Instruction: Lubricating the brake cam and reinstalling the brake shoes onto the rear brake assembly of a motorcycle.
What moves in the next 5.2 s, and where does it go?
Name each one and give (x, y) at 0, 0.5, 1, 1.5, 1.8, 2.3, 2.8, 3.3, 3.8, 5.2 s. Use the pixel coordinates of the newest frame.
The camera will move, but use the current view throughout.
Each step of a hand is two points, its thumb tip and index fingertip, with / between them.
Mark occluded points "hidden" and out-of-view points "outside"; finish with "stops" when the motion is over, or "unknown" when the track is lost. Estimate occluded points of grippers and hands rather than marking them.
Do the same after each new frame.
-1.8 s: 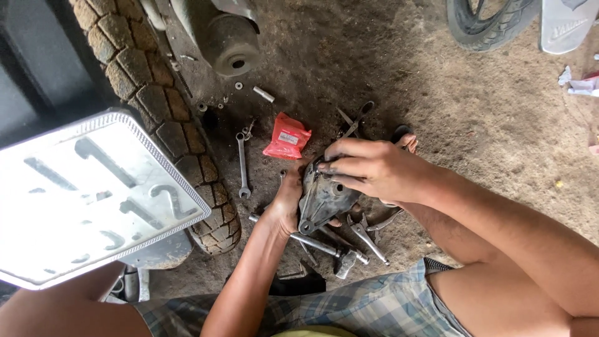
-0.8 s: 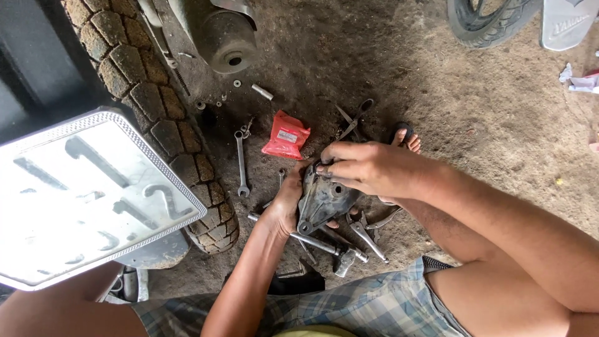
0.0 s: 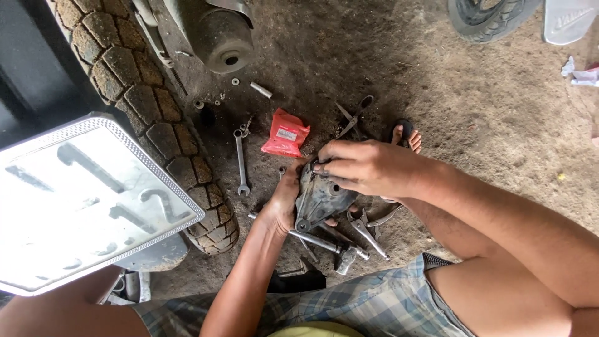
gray metal brake backing plate: (324, 193) (323, 194) (326, 199) (325, 199) (315, 183) (299, 164) (291, 161) (296, 162) (295, 164) (316, 168)
small metal brake cam: (316, 168) (315, 170) (318, 177) (316, 178) (314, 166) (313, 171) (307, 169) (308, 168) (307, 168) (305, 172)
left hand: (313, 153)/(337, 168) (312, 153)/(337, 170) (315, 161)/(336, 177) (313, 160)/(334, 176) (292, 146)/(325, 150) (282, 171)/(277, 129) (278, 174)/(268, 131) (277, 169)/(268, 129) (275, 169)/(273, 129) (287, 170)/(302, 165)
right hand: (336, 178)/(331, 174) (343, 179)/(336, 179) (347, 176)/(337, 181) (345, 176)/(331, 179) (331, 167)/(323, 145) (323, 173)/(325, 171) (320, 172)/(317, 167) (316, 177)/(313, 167) (322, 178)/(320, 168) (308, 188)/(311, 178)

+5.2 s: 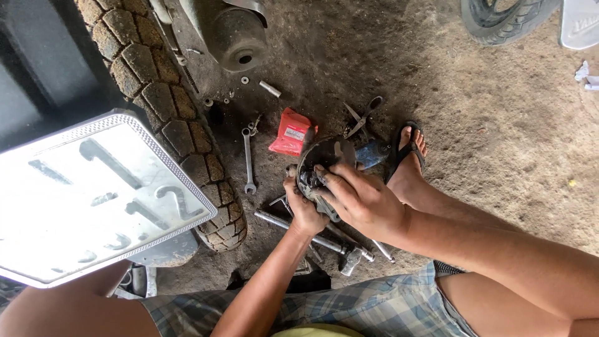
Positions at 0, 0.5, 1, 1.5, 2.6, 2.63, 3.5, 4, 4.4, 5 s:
gray metal brake backing plate: (326, 171) (327, 173) (326, 174) (323, 168) (329, 180) (329, 180) (327, 187) (326, 186) (329, 188) (331, 189)
left hand: (297, 172)/(311, 167) (300, 174)/(309, 169) (307, 177)/(312, 168) (289, 170)/(313, 163) (295, 164)/(324, 164) (297, 166)/(326, 165) (292, 158)/(325, 159) (297, 165)/(325, 164) (302, 159)/(334, 161) (305, 160)/(334, 162)
right hand: (319, 192)/(322, 182) (321, 188)/(323, 182) (320, 187)/(323, 180) (307, 194)/(317, 183) (320, 190)/(321, 184) (320, 190)/(322, 183) (310, 189)/(321, 179) (313, 190)/(324, 182) (316, 189)/(328, 182) (320, 188)/(329, 175)

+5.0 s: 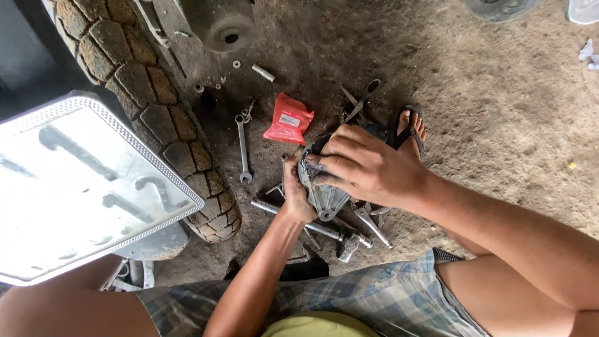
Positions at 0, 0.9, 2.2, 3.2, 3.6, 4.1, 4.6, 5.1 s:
right hand: (313, 179)/(322, 166) (319, 172)/(317, 161) (316, 178)/(324, 165) (320, 176)/(325, 165) (323, 172)/(325, 163) (330, 175)/(331, 165) (325, 173)/(330, 163) (323, 170)/(327, 157)

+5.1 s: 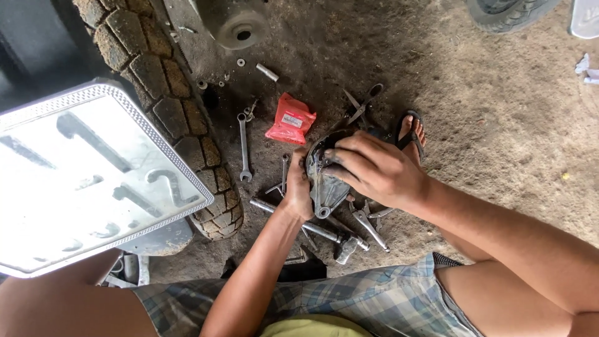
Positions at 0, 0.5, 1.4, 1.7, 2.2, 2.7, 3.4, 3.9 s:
gray metal brake backing plate: (330, 178) (332, 181) (332, 182) (328, 177) (314, 156) (312, 153) (320, 156) (331, 163)
small metal brake cam: (324, 161) (325, 162) (327, 163) (325, 160) (337, 163) (332, 157) (331, 156) (339, 157)
left hand: (306, 146)/(336, 152) (310, 147)/(341, 155) (315, 144)/(340, 156) (307, 139)/(334, 147) (293, 158)/(293, 109) (289, 158)/(290, 110) (297, 149)/(312, 118) (310, 139)/(334, 129)
right hand: (329, 170)/(335, 158) (335, 168)/(334, 161) (341, 165)/(341, 165) (340, 165)/(339, 164) (349, 171)/(344, 160) (352, 162)/(343, 159) (354, 156)/(349, 154) (354, 154)/(349, 154)

